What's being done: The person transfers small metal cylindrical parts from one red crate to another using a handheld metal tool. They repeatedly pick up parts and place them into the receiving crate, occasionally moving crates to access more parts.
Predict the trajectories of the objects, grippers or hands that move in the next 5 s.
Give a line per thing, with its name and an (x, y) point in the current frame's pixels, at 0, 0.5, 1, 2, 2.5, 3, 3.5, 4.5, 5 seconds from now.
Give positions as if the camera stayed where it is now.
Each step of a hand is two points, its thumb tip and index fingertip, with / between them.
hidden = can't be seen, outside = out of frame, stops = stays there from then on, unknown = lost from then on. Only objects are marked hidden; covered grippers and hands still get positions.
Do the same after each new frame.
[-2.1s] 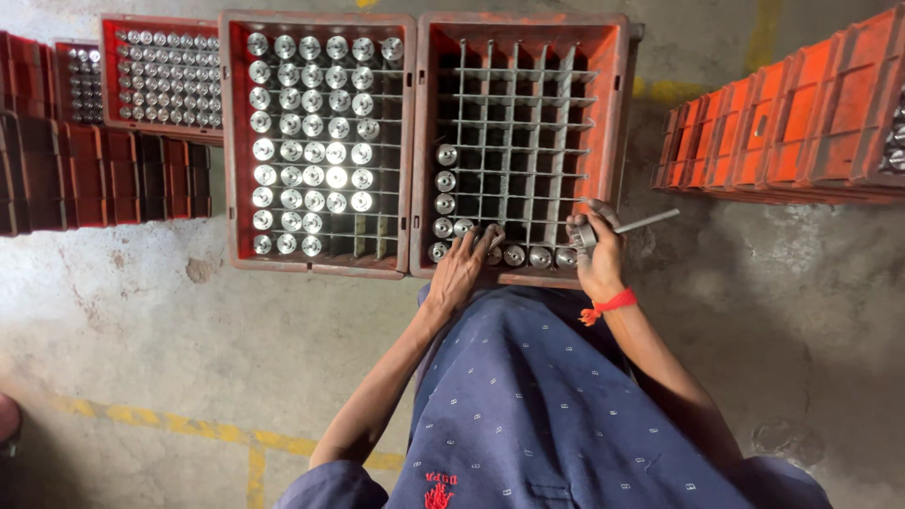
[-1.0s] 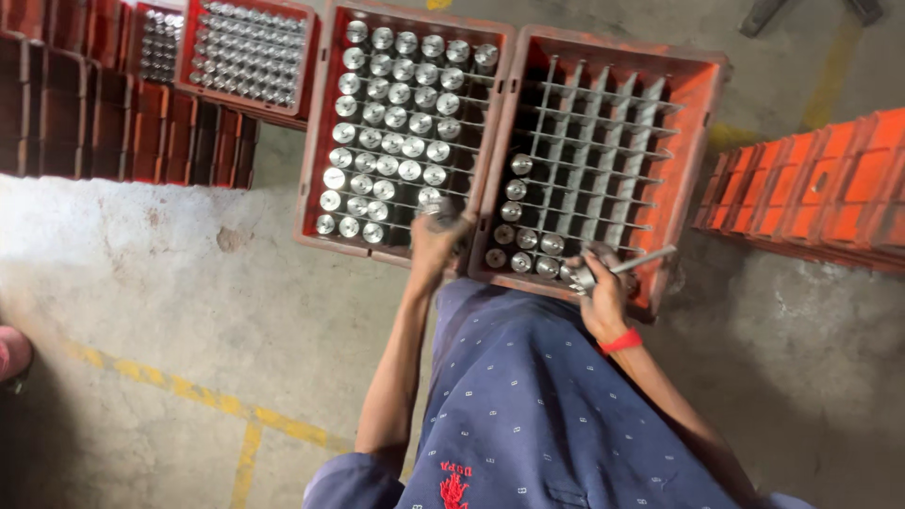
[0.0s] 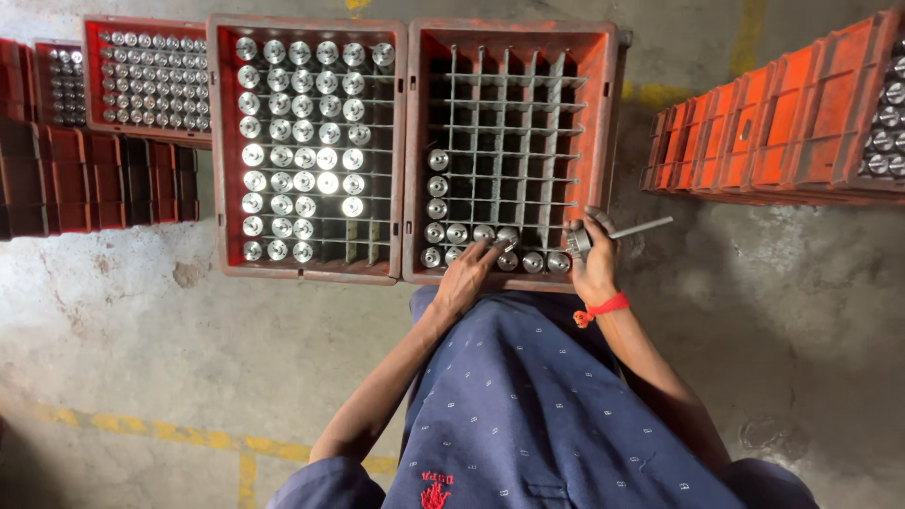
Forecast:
toothed metal tool with rod handle: (600, 236) (571, 247) (546, 248) (628, 224) (591, 251) (552, 256) (530, 242) (618, 247) (586, 245)
shiny metal cylinder: (352, 206) (355, 206) (349, 211) (534, 239) stops
shiny metal cylinder: (353, 184) (353, 184) (353, 184) (353, 184) (354, 184) (327, 198) (496, 262) (563, 235) (563, 235)
left hand: (484, 270)/(507, 236) (370, 213)/(351, 195) (401, 215)/(393, 211) (523, 271)/(534, 234) (372, 198)/(353, 181) (351, 209)/(347, 180) (513, 274)/(501, 249) (383, 211)/(382, 192) (345, 194)/(315, 178)
right hand: (588, 220)/(587, 212) (555, 232)/(555, 224) (527, 236)/(524, 226) (611, 206)/(610, 197) (573, 236)/(572, 227) (535, 241)/(531, 231) (509, 223)/(508, 215) (603, 226)/(602, 217) (566, 227)/(565, 218)

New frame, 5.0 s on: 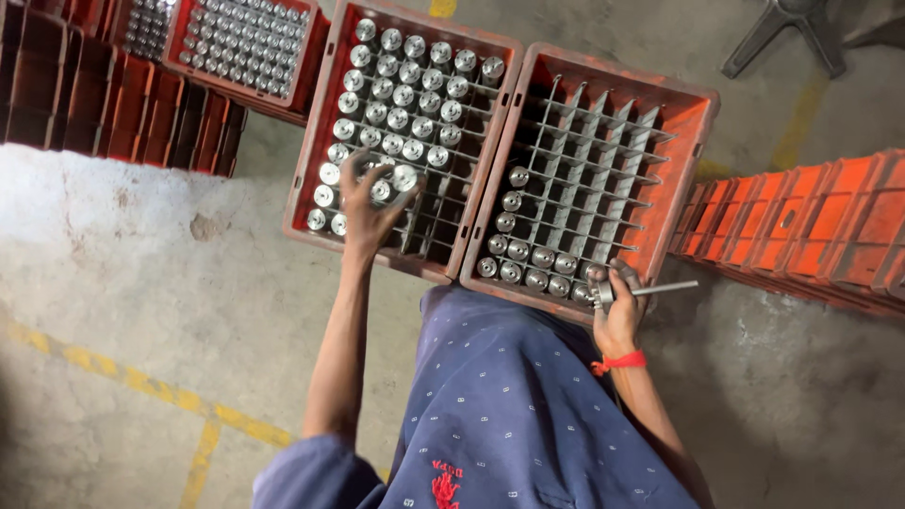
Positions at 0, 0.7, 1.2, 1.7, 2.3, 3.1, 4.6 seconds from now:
toothed metal tool with rod handle: (626, 293) (589, 278) (595, 278) (629, 287) (589, 296) (617, 296) (602, 286)
shiny metal cylinder: (404, 178) (548, 289) (557, 295) (526, 228) stops
shiny metal cylinder: (413, 148) (413, 148) (413, 148) (413, 148) (417, 152) (578, 306) (547, 234)
left hand: (419, 189)/(396, 167) (557, 310)/(548, 292) (558, 314)/(550, 287) (485, 246)/(499, 224) (434, 163)/(417, 135) (571, 321)/(575, 288) (461, 171)/(441, 144)
right hand: (611, 271)/(611, 262) (572, 255)/(570, 247) (582, 259)/(580, 249) (623, 265)/(622, 259) (591, 272)/(565, 284) (605, 269)/(579, 285) (598, 261)/(578, 268)

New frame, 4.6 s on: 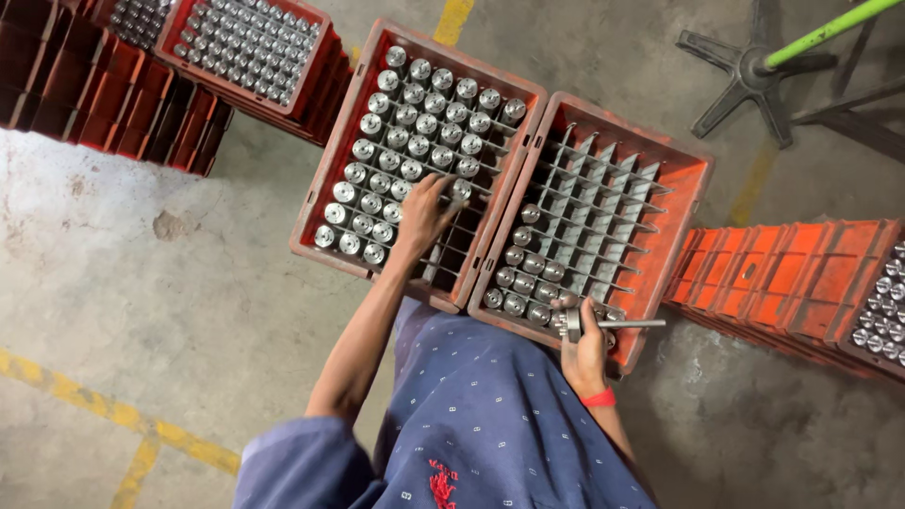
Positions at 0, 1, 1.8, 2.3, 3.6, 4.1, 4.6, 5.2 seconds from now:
toothed metal tool with rod handle: (594, 324) (601, 322) (624, 344) (597, 327) (624, 325) (644, 343) (606, 336) (582, 314)
shiny metal cylinder: (460, 189) (568, 333) (574, 281) stops
shiny metal cylinder: (468, 167) (468, 167) (468, 167) (459, 165) (579, 330) (596, 289) stops
shiny metal cylinder: (441, 156) (441, 156) (441, 156) (441, 156) (441, 156) (441, 156) (438, 158) (530, 311)
left hand: (469, 202)/(451, 174) (567, 356)/(559, 327) (453, 198)/(462, 170) (463, 172)/(448, 143) (569, 347)/(567, 317) (514, 283)/(533, 269) (446, 164)/(432, 134) (532, 322)/(529, 301)
right hand: (591, 300)/(572, 305) (595, 300)/(573, 313) (621, 321)/(605, 323) (594, 304)/(583, 305) (624, 303)/(600, 312) (644, 320)/(629, 320) (606, 315)/(599, 313) (575, 292)/(554, 299)

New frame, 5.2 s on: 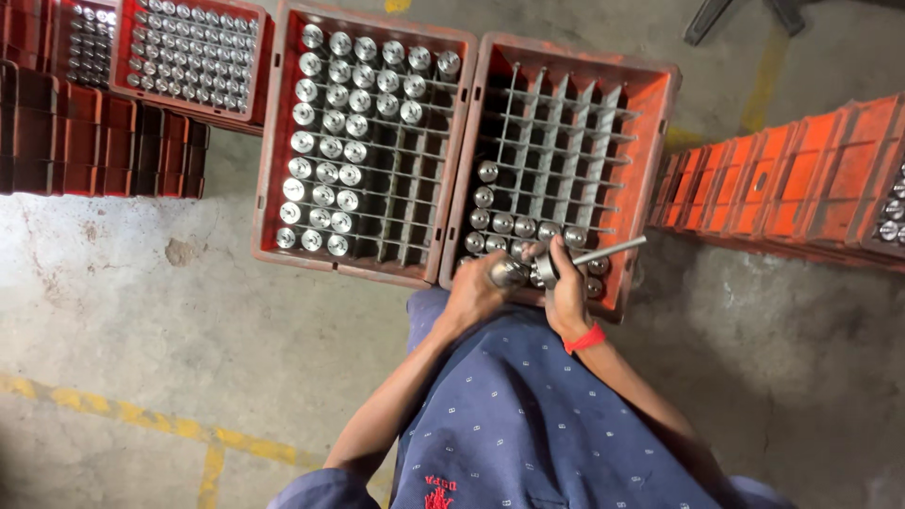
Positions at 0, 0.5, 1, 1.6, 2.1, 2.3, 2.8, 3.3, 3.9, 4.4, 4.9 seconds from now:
toothed metal tool with rod handle: (570, 263) (609, 265) (653, 286) (617, 297) (580, 259) (569, 274) (614, 270) (619, 283) (619, 304) (582, 267) (613, 264)
shiny metal cylinder: (506, 271) (552, 278) (593, 249) (598, 241) stops
shiny metal cylinder: (410, 110) (410, 110) (410, 110) (417, 113) (518, 268) (531, 289) (502, 205) stops
shiny metal cylinder: (387, 105) (387, 105) (387, 105) (387, 105) (387, 105) (387, 105) (387, 105) (387, 105) (371, 134) (534, 281) (546, 272)
left hand: (519, 281)/(514, 260) (561, 299)/(553, 269) (525, 252)/(548, 227) (435, 127)/(411, 92) (526, 281)/(520, 258) (532, 306)/(529, 283) (493, 231)/(494, 193) (407, 166)/(406, 135) (403, 153)/(382, 128) (535, 301)/(531, 279) (548, 289)/(536, 258)
right hand: (558, 242)/(538, 253) (605, 242)/(581, 256) (655, 262)/(635, 263) (613, 273)/(605, 266) (567, 239)/(548, 251) (555, 251)/(535, 269) (607, 246)/(587, 255) (625, 258)/(608, 262) (625, 278)/(605, 281) (576, 242)/(551, 259) (608, 240)/(586, 252)

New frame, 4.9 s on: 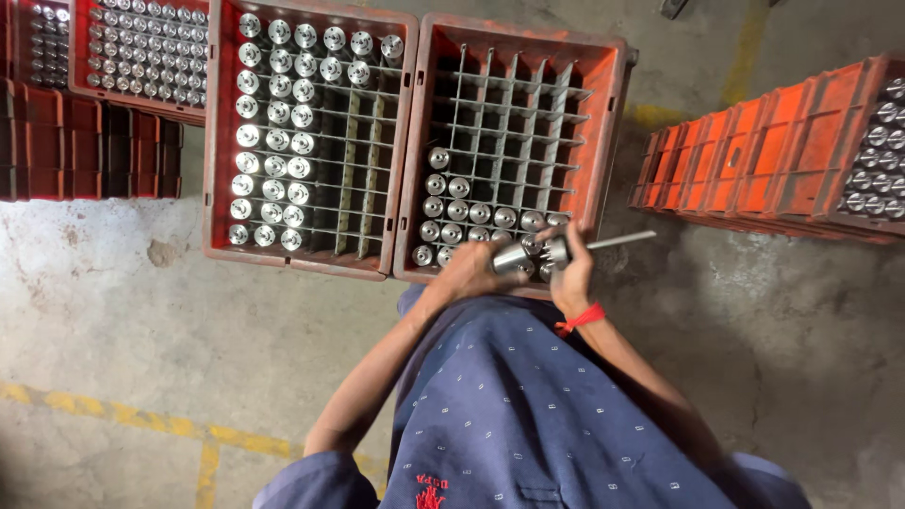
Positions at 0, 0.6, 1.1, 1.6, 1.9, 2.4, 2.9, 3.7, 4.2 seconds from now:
toothed metal tool with rod handle: (580, 247) (598, 276) (582, 293) (572, 268) (558, 273) (544, 261) (556, 246) (613, 238) (597, 280)
shiny metal cylinder: (511, 257) (484, 189) stops
shiny metal cylinder: (359, 72) (359, 72) (356, 79) (348, 148) (361, 150) (425, 217) (495, 264) (511, 196) (510, 192)
left hand: (516, 275)/(505, 244) (397, 144)/(400, 122) (372, 75)/(357, 63) (363, 153)/(349, 116) (378, 160)/(369, 131) (463, 224)/(451, 223) (507, 272)/(501, 248) (500, 221)/(512, 184) (368, 108)/(358, 77)
right hand: (574, 223)/(553, 236) (600, 249)/(578, 254) (584, 265)/(560, 268) (577, 244)/(552, 249) (557, 247)/(538, 258) (534, 243)/(521, 246) (538, 224)/(532, 217) (603, 216)/(601, 209) (620, 256)/(599, 260)

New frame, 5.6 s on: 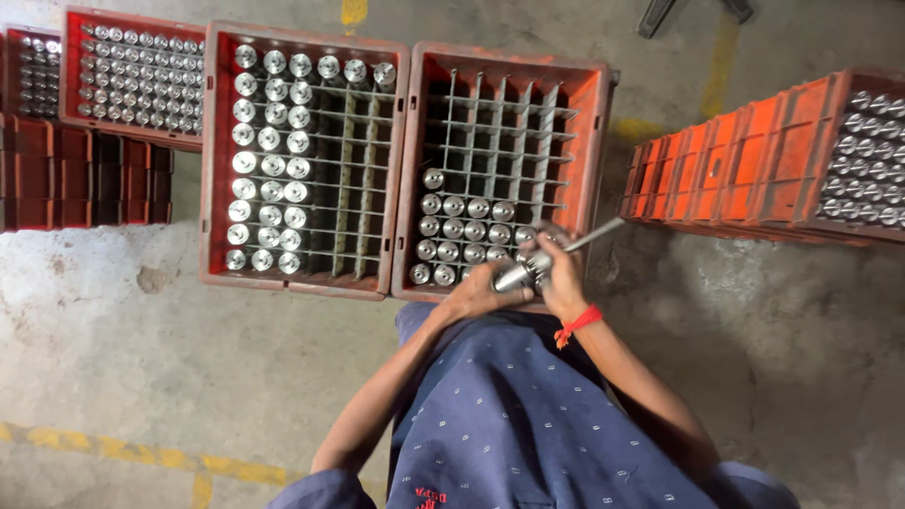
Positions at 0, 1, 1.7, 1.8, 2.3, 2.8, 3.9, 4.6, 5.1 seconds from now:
toothed metal tool with rod handle: (559, 252) (584, 296) (537, 252) (530, 250) (590, 239) (619, 274) (535, 262) (538, 256) (592, 245)
shiny metal cylinder: (512, 277) (527, 212) stops
shiny metal cylinder: (383, 72) (393, 70) (465, 258) (486, 276) (518, 257) hidden (554, 214) stops
shiny metal cylinder: (355, 69) (355, 69) (355, 69) (355, 69) (355, 69) (355, 69) (446, 234) (509, 276) (455, 178)
left hand: (526, 296)/(517, 272) (404, 79)/(388, 50) (482, 267)/(475, 251) (493, 288)/(487, 268) (531, 275)/(519, 245) (469, 194)/(469, 174) (471, 242)/(464, 228) (518, 298)/(512, 264) (448, 195)/(466, 165)
right hand: (545, 236)/(541, 226) (579, 275)/(565, 282) (517, 237)/(514, 230) (512, 234)/(510, 225) (575, 219)/(575, 211) (611, 248)/(609, 240) (518, 243)/(516, 232) (520, 239)/(514, 231) (580, 222)/(579, 215)

